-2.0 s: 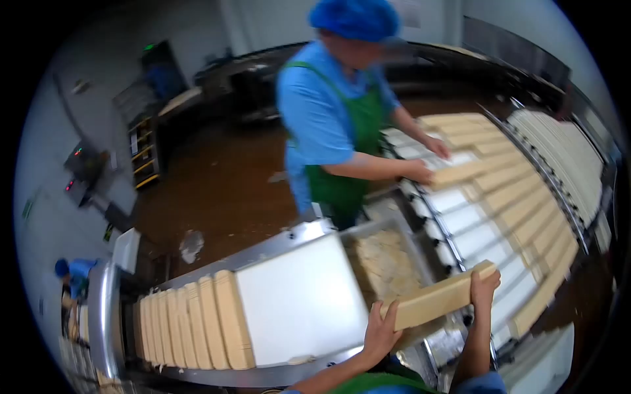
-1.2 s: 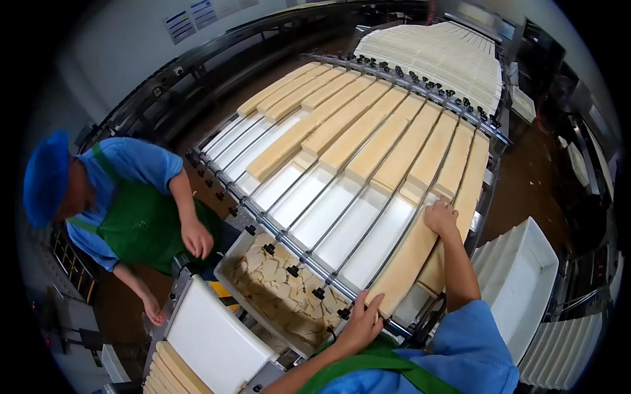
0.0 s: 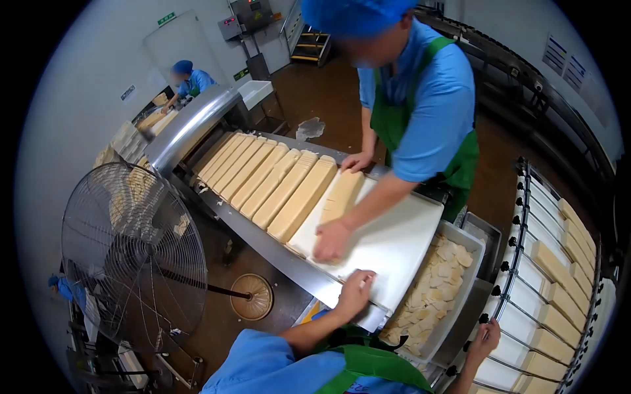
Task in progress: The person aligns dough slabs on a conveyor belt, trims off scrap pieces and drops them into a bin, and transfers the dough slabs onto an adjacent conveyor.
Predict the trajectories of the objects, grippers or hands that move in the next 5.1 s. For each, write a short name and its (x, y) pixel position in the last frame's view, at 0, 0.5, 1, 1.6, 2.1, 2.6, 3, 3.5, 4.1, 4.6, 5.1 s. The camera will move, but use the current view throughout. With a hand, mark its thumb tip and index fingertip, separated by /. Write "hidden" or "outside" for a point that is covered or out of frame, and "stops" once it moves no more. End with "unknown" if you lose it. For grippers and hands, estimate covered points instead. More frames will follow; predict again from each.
long dough slab: (303, 199) (305, 195) (306, 188) (389, 223) (499, 355) (516, 378) (521, 377) (520, 378) (511, 371) hidden hidden
flat dough slice: hidden (363, 287) (363, 287) (363, 287) (363, 287) (363, 287) (363, 287) (363, 287) (403, 323) hidden hidden
left hand: (371, 278)/(373, 275) (291, 239)/(272, 225) (299, 237)/(280, 219) (343, 251)/(339, 228) (448, 350)/(475, 331) (470, 375)/(490, 368) (473, 375)/(496, 371) (458, 328)/(479, 314) (313, 208)/(298, 197) (321, 187)/(308, 175) (295, 214)/(282, 197)
right hand: (484, 327)/(484, 328) (364, 247)/(365, 243) (314, 169)/(329, 158) (401, 214)/(430, 214) (509, 365)/(508, 379) (527, 374)/(522, 383) (528, 377)/(534, 381) (554, 376)/(561, 377) (393, 312)/(394, 308) (337, 259)/(339, 258) (319, 174)/(333, 162)

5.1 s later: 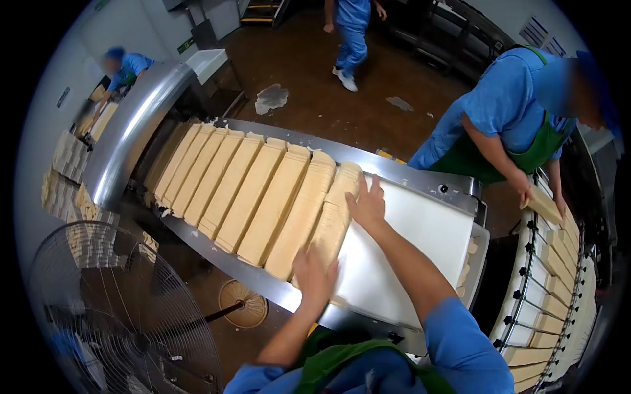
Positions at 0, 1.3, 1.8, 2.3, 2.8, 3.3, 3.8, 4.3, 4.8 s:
long dough slab: (330, 222) (422, 264) (425, 266) (442, 271) (493, 292) (532, 339) (534, 341) (543, 343) (543, 343)
thick square dough piece: hidden (434, 220) (407, 199) (480, 321) (480, 321) (480, 321) (480, 321) (494, 329) (492, 323)
dough scrap piece: hidden hidden hidden hidden hidden hidden hidden (519, 333) (481, 319)
left hand: (333, 264)/(312, 244) (413, 228)/(428, 206) (423, 205)/(421, 199) (404, 312)/(384, 283) (443, 312)/(444, 288) (515, 343)/(527, 324) (512, 348)/(528, 332) (519, 339)/(529, 328) (471, 328)/(480, 311)
right hand: (348, 194)/(363, 175) (450, 222)/(463, 221) (454, 225)/(469, 223) (455, 227)/(475, 224) (498, 268)/(511, 270) (538, 334)/(533, 342) (539, 335)/(537, 339) (530, 338)/(532, 338) (528, 340)/(530, 338)

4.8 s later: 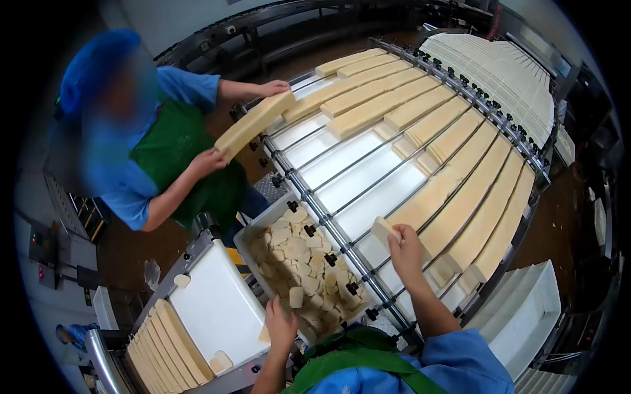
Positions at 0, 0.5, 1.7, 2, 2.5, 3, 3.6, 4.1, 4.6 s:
long dough slab: (422, 207) (422, 209) (432, 196) stops
long dough slab: (175, 347) (175, 347) (175, 347) (175, 347) (175, 347) (173, 344) (181, 337) (226, 302) (317, 198)
left hand: (294, 315)/(279, 297) (282, 330)/(265, 317) (286, 326)/(274, 317) (273, 344)/(263, 333) (204, 377)/(198, 381) (207, 370)/(194, 372) (212, 369)/(196, 369) (229, 341)/(207, 328) (280, 237)/(258, 212)
right hand: (391, 235)/(395, 228) (380, 245)/(398, 220) (395, 167)/(406, 159) (352, 202)/(348, 202) (233, 384)/(233, 382) (175, 342)/(167, 330) (165, 315)/(163, 297) (224, 275)/(245, 254) (355, 155)/(380, 156)

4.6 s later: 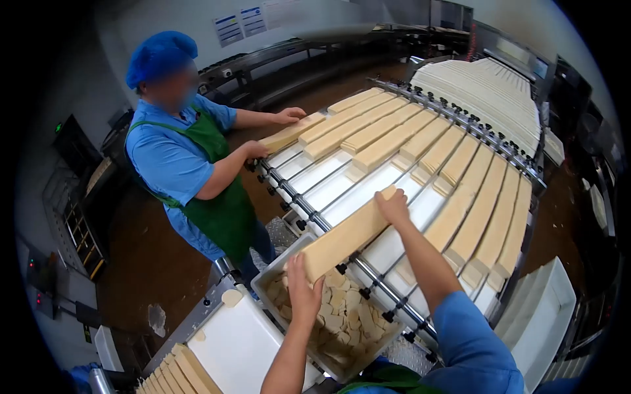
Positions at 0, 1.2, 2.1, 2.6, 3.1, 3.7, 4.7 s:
long dough slab: (347, 236) (407, 186) stops
long dough slab: hidden (202, 392) (202, 392) (199, 387) (206, 385) (275, 343) (415, 217)
left hand: (318, 276)/(296, 254) (340, 284)/(331, 265) outside outside outside (274, 383)/(249, 374) (387, 258)/(389, 242)
right hand: (377, 194)/(397, 193) (402, 222)/(405, 201) (295, 386)/(297, 384) outside/(199, 390) (180, 366)/(178, 351) (277, 315)/(300, 294) (433, 178)/(440, 182)

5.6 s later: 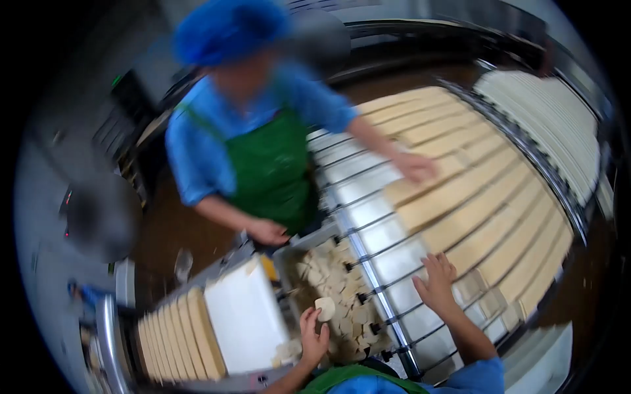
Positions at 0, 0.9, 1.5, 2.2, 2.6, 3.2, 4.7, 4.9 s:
long dough slab: (205, 333) (187, 334) (193, 331) (375, 356) (457, 375) (480, 355) (501, 331) (501, 331)
long dough slab: hidden hidden hidden hidden hidden (220, 360) (188, 339) (184, 337)
left hand: (325, 326)/(319, 311) (230, 367)/(210, 365) (234, 364)/(214, 358) (329, 371)/(324, 352) outside (425, 391)/(447, 381) (226, 366)/(209, 366) (222, 365)/(208, 364)
right hand: (416, 280)/(424, 261) (230, 318)/(230, 298) (202, 304)/(208, 284) (441, 320)/(465, 322) (498, 325)/(505, 323) (516, 317)/(522, 310) (230, 356)/(229, 351) (210, 329)/(205, 314)

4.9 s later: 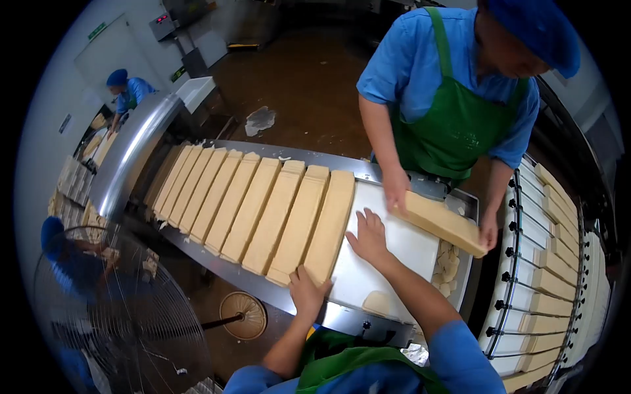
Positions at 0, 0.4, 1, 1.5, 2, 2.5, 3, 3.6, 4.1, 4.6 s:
long dough slab: (329, 229) (328, 225) (455, 276) (506, 371) (504, 366) (530, 364) hidden hidden hidden hidden
long dough slab: hidden hidden hidden hidden (313, 233) (313, 233) (313, 233) (315, 228) (318, 227) (405, 245)
left hand: (328, 283)/(302, 269) (331, 285)/(302, 266) (393, 298)/(395, 273) (473, 382)/(495, 370) (476, 375)/(495, 370) (487, 342)/(507, 331) (385, 304)/(377, 289) (309, 278)/(287, 266) (321, 282)/(291, 261) (361, 288)/(348, 259)
right hand: (349, 234)/(358, 213) (328, 189)/(342, 175) (464, 256)/(485, 259) (520, 367)/(515, 372) (520, 364)/(523, 365) (521, 341)/(531, 339) (474, 314)/(475, 314) (350, 274)/(351, 271) (315, 184)/(331, 172) (414, 226)/(440, 222)

